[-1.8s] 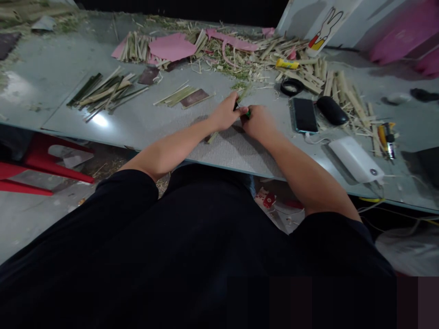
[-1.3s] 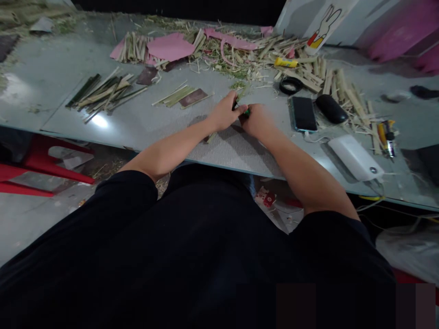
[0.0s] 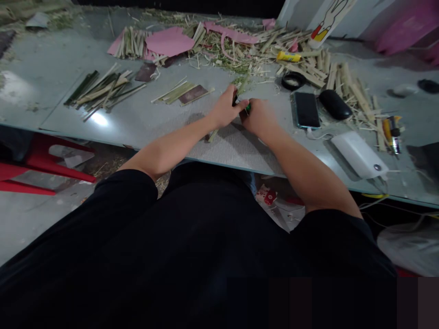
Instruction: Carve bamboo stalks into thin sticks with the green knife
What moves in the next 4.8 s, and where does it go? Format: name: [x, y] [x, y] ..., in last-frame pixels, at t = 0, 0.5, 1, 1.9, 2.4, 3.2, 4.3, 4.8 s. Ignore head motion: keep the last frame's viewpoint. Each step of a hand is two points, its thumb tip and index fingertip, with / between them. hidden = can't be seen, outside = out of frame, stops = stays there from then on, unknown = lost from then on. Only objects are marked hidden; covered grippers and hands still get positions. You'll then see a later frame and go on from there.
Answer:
green-handled knife: [248, 108] [248, 109] [248, 109] [249, 109] [249, 109] [252, 103] stops
left hand: [245, 101]/[235, 99] [247, 103]/[235, 101] [257, 103]/[238, 104] [247, 104]/[237, 102] [248, 103]/[235, 101] [238, 111]/[234, 102] [246, 109]/[236, 103] unknown
right hand: [242, 110]/[243, 116] [242, 110]/[243, 117] [241, 111]/[242, 117] [243, 111]/[244, 116] [243, 110]/[244, 115] [249, 107]/[250, 111] stops

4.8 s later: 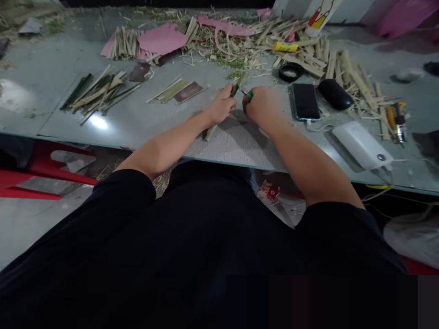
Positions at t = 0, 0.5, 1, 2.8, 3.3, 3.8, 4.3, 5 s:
green-handled knife: [249, 95] [249, 99] [249, 99] [266, 88] [273, 78] [273, 79] [255, 92] [241, 106]
thin green bamboo strip: [229, 103] [229, 104] [229, 106] hidden [236, 116] [234, 108] [227, 105] [226, 104]
right hand: [247, 101]/[246, 105] [249, 100]/[250, 101] [250, 100]/[252, 100] [257, 93]/[258, 98] [254, 70]/[258, 87] [244, 78]/[256, 88] [244, 92]/[246, 96] [233, 106]/[235, 111]

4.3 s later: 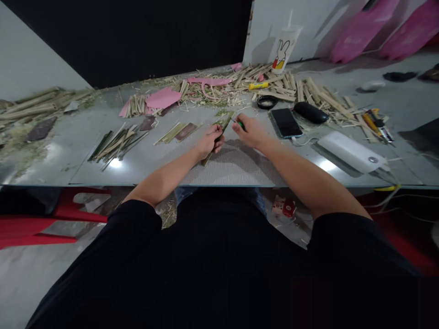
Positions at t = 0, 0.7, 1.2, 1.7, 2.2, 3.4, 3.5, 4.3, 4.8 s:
green-handled knife: [240, 123] [231, 135] [230, 136] [230, 136] [234, 125] [227, 134] stops
left hand: [223, 131]/[220, 132] [237, 129]/[222, 133] [231, 133]/[221, 134] [233, 129]/[219, 136] [231, 135]/[223, 139] [224, 134]/[217, 135] [223, 134]/[216, 135] [220, 130]/[215, 133] [219, 131]/[215, 133]
right hand: [231, 125]/[233, 128] [224, 136]/[227, 140] [223, 136]/[227, 141] [224, 136]/[227, 140] [230, 126]/[231, 132] [219, 136]/[225, 141] [218, 135]/[225, 140] [217, 131]/[226, 139] [222, 132]/[226, 138]

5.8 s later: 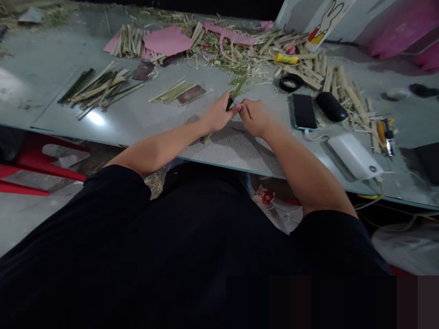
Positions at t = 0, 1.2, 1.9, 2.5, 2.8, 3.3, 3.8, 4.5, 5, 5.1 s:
green-handled knife: [241, 106] [240, 107] [250, 97] [249, 97] [243, 100] [244, 99] [242, 103] [240, 107] [247, 96] [244, 103]
left hand: [236, 106]/[230, 104] [231, 107]/[230, 102] [239, 108]/[233, 106] [229, 115]/[232, 107] stops
right hand: [234, 106]/[241, 117] [229, 103]/[241, 116] [245, 100]/[243, 109] [243, 99]/[245, 109] [238, 102]/[239, 112] stops

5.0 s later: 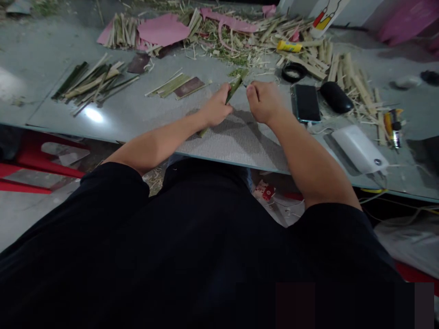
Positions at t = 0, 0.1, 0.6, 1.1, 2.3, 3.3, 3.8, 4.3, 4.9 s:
green-handled knife: [248, 89] [244, 96] [249, 87] [278, 78] [265, 87] [245, 99] [248, 98] [243, 104] [242, 106]
thin green bamboo strip: [226, 100] [227, 101] [225, 101] [242, 99] [248, 76] [246, 78] [245, 81] [244, 84] [243, 87]
left hand: [226, 109]/[230, 98] [225, 110]/[230, 98] [227, 111]/[230, 98] [250, 105]/[237, 103] [237, 106]/[237, 107] [230, 102]/[230, 107] unknown
right hand: [241, 92]/[240, 108] [240, 95]/[239, 109] [246, 88]/[247, 104] [257, 57]/[264, 79] [256, 88]/[252, 91] [247, 99]/[249, 99] [240, 100]/[243, 103] [242, 107]/[243, 112] [239, 109]/[242, 112]

